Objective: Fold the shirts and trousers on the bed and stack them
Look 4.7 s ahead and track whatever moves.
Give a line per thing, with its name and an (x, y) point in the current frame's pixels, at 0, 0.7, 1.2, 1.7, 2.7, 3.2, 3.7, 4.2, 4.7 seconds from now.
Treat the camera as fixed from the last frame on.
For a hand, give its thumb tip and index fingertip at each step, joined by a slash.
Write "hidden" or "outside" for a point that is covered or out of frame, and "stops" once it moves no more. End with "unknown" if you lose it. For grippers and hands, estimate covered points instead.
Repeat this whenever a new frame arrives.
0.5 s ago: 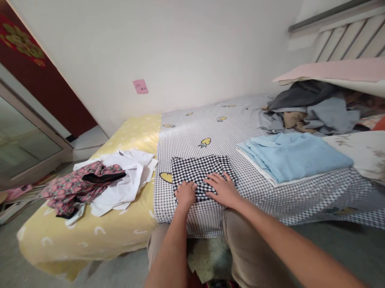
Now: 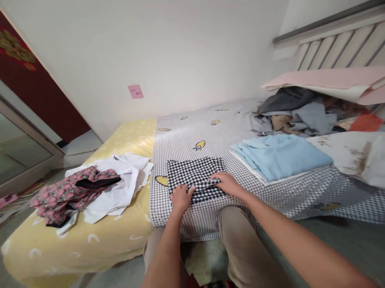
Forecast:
black-and-white checkered trousers: (196, 178) (198, 182) (196, 182) (197, 184) (199, 186) (197, 184) (195, 187) (195, 184) (198, 180)
left hand: (192, 187)/(188, 188) (170, 208)/(168, 198) (167, 208)/(167, 199) (166, 214)/(168, 202) (183, 171)/(177, 166) unknown
right hand: (216, 183)/(209, 180) (224, 191)/(208, 182) (215, 177)/(209, 172) (198, 180)/(196, 171) (200, 181)/(197, 171) (201, 181)/(197, 169) (199, 177)/(196, 169) (198, 177)/(196, 170) (212, 178)/(206, 170)

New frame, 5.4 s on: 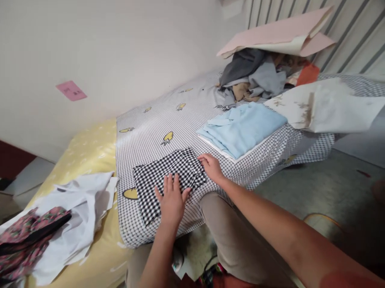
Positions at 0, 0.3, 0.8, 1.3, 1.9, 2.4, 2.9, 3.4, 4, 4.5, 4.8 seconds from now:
black-and-white checkered trousers: (167, 182) (168, 182) (166, 183) (167, 182) (167, 185) (166, 184) (166, 184) (167, 184) (149, 199) (151, 195) (166, 186)
left hand: (185, 187)/(176, 176) (198, 183)/(192, 169) (194, 178)/(192, 170) (180, 175)/(182, 168) (180, 174)/(183, 170) (200, 183)/(192, 169) (186, 174)/(187, 170) (191, 179)/(189, 168) (38, 251)/(51, 230) (111, 201)/(111, 188) (158, 203)/(164, 181)

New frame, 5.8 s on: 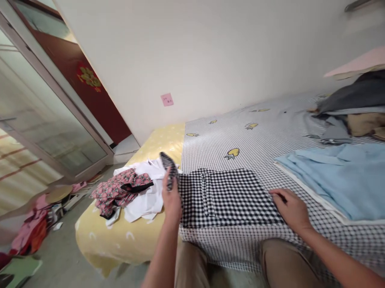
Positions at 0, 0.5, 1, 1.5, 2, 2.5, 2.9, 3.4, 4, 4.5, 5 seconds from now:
left hand: (175, 179)/(171, 169) (209, 204)/(216, 184) (243, 218)/(234, 191) (206, 195)/(202, 185) (205, 200)/(202, 189) (209, 197)/(203, 187) (203, 196)/(202, 190) (177, 220)/(180, 224) (186, 218)/(185, 217) (193, 230)/(186, 221) (199, 233)/(194, 219)
right hand: (274, 194)/(269, 194) (273, 194)/(269, 193) (274, 194)/(269, 194) (273, 194)/(268, 194) (205, 192)/(202, 181) (221, 193)/(219, 182) (237, 194)/(232, 185) (286, 214)/(282, 208) (254, 207)/(250, 202) (221, 188)/(225, 192) (244, 188)/(248, 184)

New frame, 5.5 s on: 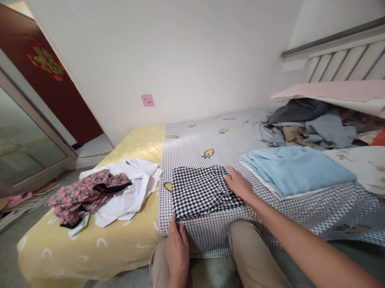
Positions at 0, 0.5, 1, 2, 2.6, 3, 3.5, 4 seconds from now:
left hand: (178, 226)/(172, 216) (172, 227)/(173, 216) (194, 188)/(190, 180) (195, 200)/(196, 187) (166, 216)/(164, 205) (176, 215)/(171, 201) (175, 219)/(168, 207) (173, 215)/(177, 217)
right hand: (223, 175)/(226, 167) (202, 187)/(201, 178) (202, 189)/(201, 179) (203, 186)/(203, 178) (235, 181)/(230, 178) (226, 231)/(221, 228) (221, 232)/(216, 228) (218, 227)/(214, 224)

